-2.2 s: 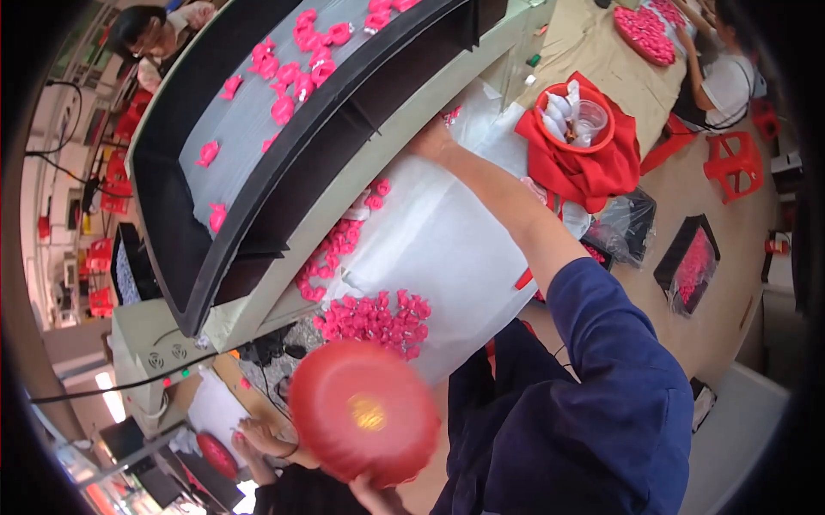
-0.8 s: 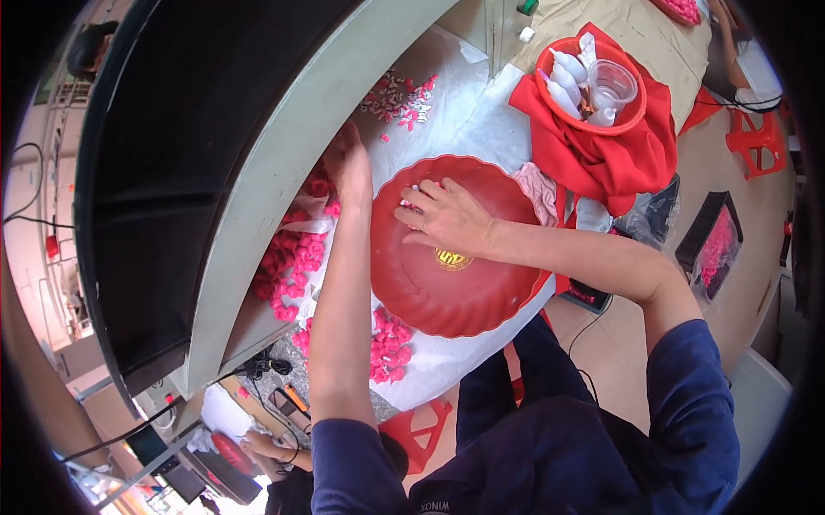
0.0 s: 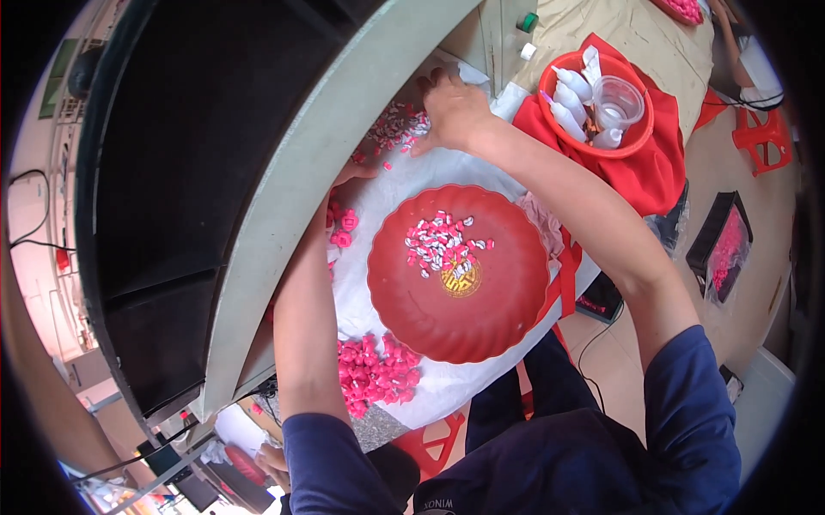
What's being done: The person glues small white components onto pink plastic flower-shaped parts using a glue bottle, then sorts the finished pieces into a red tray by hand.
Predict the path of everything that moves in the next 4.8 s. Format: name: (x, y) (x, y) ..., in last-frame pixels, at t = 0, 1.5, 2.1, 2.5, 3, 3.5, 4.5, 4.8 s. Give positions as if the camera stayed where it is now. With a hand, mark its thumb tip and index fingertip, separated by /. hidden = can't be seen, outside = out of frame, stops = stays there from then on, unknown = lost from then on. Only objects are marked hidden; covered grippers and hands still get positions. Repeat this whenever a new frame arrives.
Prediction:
handful of small pink-and-white components: (396, 129) (396, 129) (376, 121) (380, 136) (379, 132) (440, 252) (450, 256) (450, 256)
left hand: (375, 166)/(346, 108) (372, 168)/(353, 151) (382, 138)/(369, 121) (375, 158)/(357, 113) (374, 132)/(373, 114) (426, 268)/(425, 243) (346, 107)/(346, 98) (391, 178)/(385, 166)
right hand: (416, 133)/(423, 94) (425, 160)/(422, 141) (358, 88)/(350, 78) (393, 130)/(367, 110) (383, 141)/(374, 133) (463, 259)/(442, 235) (416, 193)/(410, 186) (380, 84)/(378, 77)

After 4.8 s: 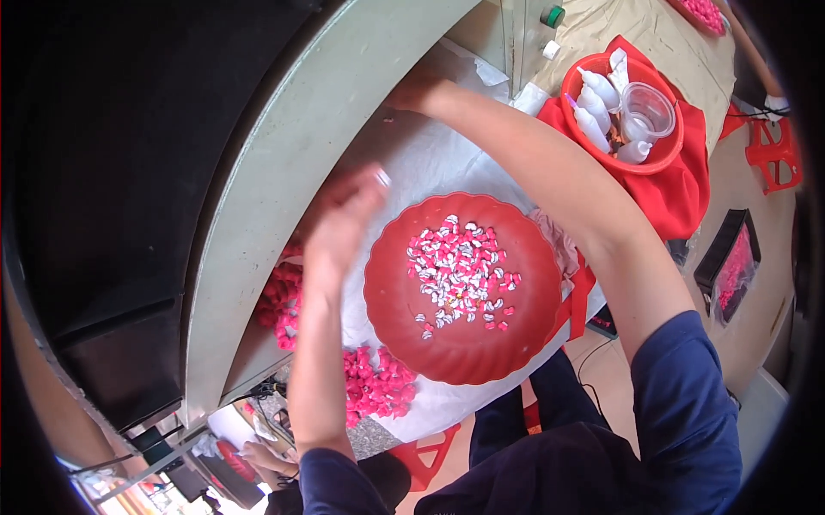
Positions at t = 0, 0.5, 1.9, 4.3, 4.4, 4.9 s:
red scalloped round tray: (463, 288) (463, 288) (463, 288) (257, 436) (256, 434) (248, 440)
handful of small pink-and-white components: (459, 268) (459, 268) (459, 268) (249, 440) stops
left hand: (384, 188)/(378, 174) (332, 121)/(335, 108) (369, 416)/(315, 408) (393, 405)/(354, 393) (391, 407)/(355, 396) (378, 413)/(353, 396)
right hand: (376, 83)/(374, 75) (341, 129)/(342, 126) (497, 379)/(519, 360) (297, 437)/(306, 435) (296, 437)/(305, 434) (275, 435)/(279, 435)

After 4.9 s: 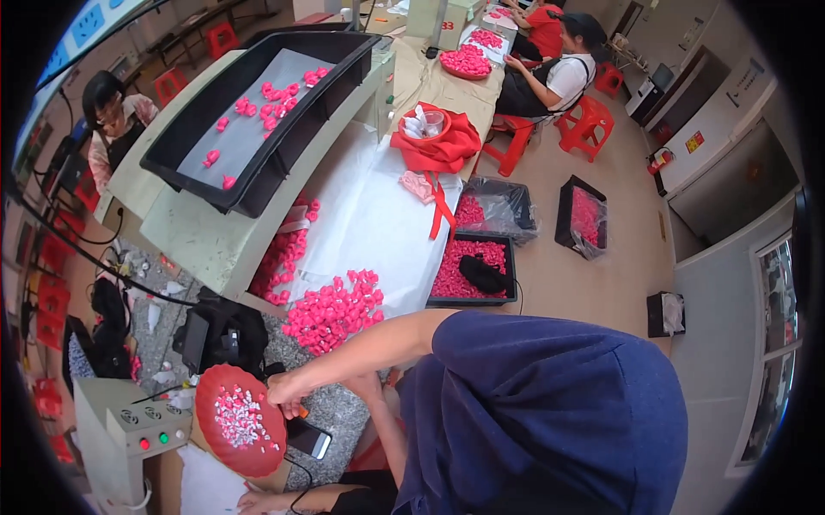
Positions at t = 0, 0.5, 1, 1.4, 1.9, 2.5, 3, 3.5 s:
red scalloped round tray: (241, 420) (232, 434) (243, 407) (348, 354) (511, 146) (510, 130) (482, 141) (469, 154)
handful of small pink-and-white components: (239, 416) (229, 435) (237, 406) (334, 352) (505, 143) (505, 128) (476, 139) (461, 150)
left hand: (364, 349)/(338, 347) (376, 339)/(346, 336) (274, 449)/(268, 454) (341, 358)/(314, 359) (352, 352)/(316, 354) (350, 352)/(317, 355) (348, 353)/(317, 354) (353, 359)/(323, 361)
right hand: (271, 407)/(274, 413) (263, 410)/(268, 416) (285, 406)/(295, 412) (415, 338)/(412, 346) (542, 184)/(535, 189) (540, 162)/(534, 165) (524, 173)/(518, 179) (518, 179)/(513, 185)

